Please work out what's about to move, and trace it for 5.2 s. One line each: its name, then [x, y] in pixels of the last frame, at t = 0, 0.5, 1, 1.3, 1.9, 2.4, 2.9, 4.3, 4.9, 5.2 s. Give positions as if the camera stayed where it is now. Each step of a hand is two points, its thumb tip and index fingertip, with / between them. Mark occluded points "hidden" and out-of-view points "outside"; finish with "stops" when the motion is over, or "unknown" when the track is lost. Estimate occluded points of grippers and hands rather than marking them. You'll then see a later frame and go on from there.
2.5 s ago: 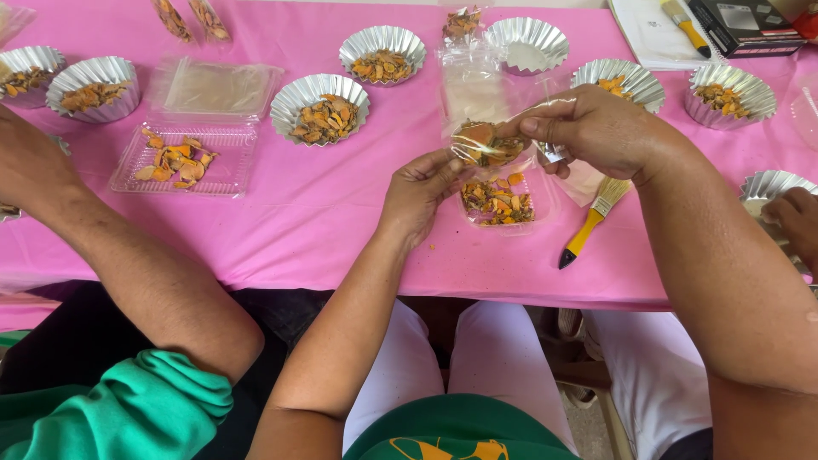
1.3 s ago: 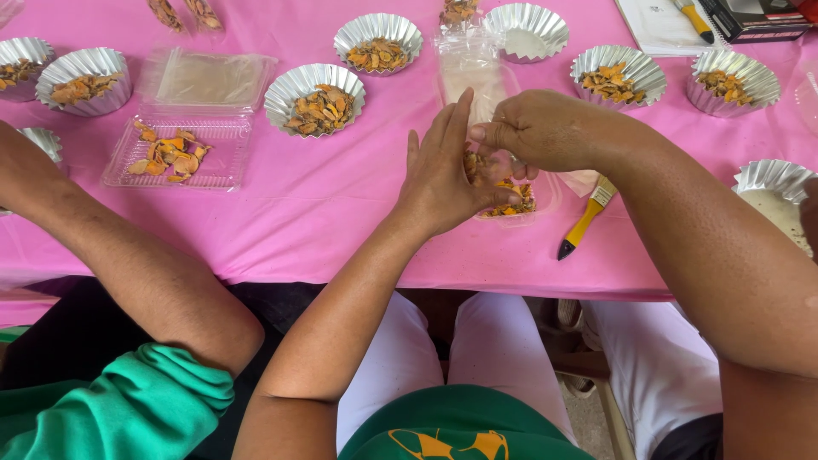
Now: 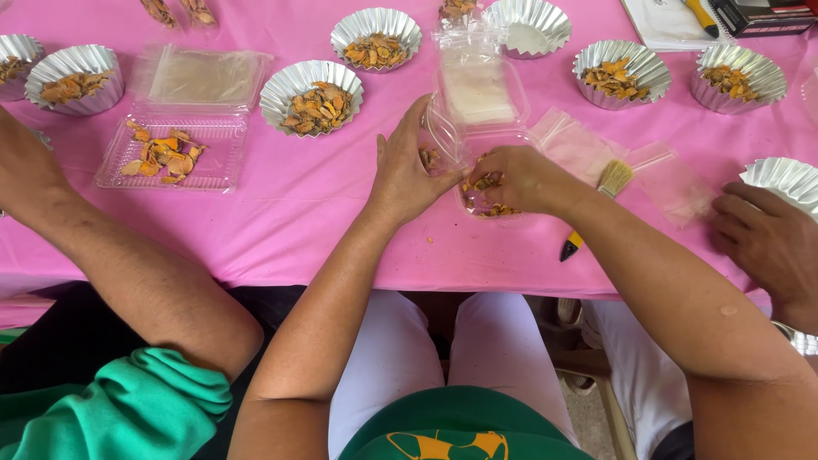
small clear zip bag: [438, 141] [448, 138] [471, 143] [478, 146] [486, 151] [478, 146] [456, 136] [475, 134] stops
bunch of dried orange slices: [486, 181] [519, 126] [506, 124] [507, 122] [510, 126] hidden hidden hidden hidden hidden
bunch of dried orange slices: hidden hidden hidden hidden hidden hidden [500, 197] [511, 101] [503, 127] [496, 131]
left hand: [468, 174]/[432, 97] [467, 173]/[440, 98] [474, 183]/[461, 101] [480, 189]/[472, 106] [486, 193]/[482, 111] [490, 188]/[472, 106] [488, 173]/[455, 87] [493, 168]/[465, 87] [500, 170]/[473, 92] [491, 171]/[466, 92]
right hand: [485, 195]/[471, 182] [526, 138]/[516, 114] [518, 143]/[500, 131] [513, 141]/[500, 123] [514, 143]/[505, 119] [513, 130]/[505, 128] [526, 132]/[501, 118] [502, 115]/[495, 86] [512, 116]/[508, 116] [509, 144]/[499, 116]

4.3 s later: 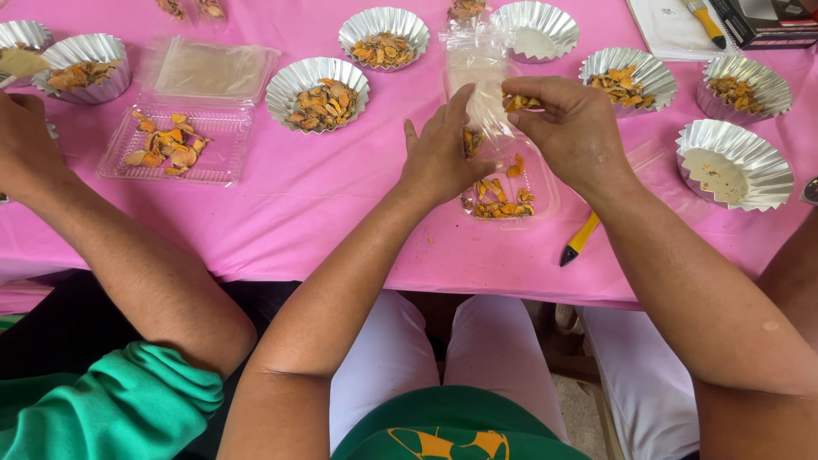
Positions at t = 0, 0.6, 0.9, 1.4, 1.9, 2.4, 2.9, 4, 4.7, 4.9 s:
small clear zip bag: [482, 134] [490, 141] [486, 139] [489, 142] [462, 130] [450, 126] [452, 130] [484, 139] stops
bunch of dried orange slices: [520, 102] [511, 128] [504, 132] hidden hidden hidden hidden hidden hidden hidden
bunch of dried orange slices: hidden hidden hidden hidden [491, 191] [474, 183] [486, 168] [495, 131] hidden hidden
left hand: [498, 169]/[473, 87] [505, 171]/[481, 93] [496, 172]/[474, 92] [502, 177]/[481, 98] [492, 163]/[454, 85] [476, 160]/[437, 82] [476, 162]/[441, 87] [500, 173]/[476, 96] [508, 178]/[485, 97] [517, 171]/[477, 91]
right hand: [510, 116]/[504, 87] [519, 118]/[515, 117] [516, 146]/[507, 117] [512, 118]/[501, 112] [525, 138]/[506, 124] [487, 201]/[468, 192] [491, 181]/[480, 182] [510, 116]/[507, 115] [510, 127]/[492, 133] [504, 115]/[486, 106]

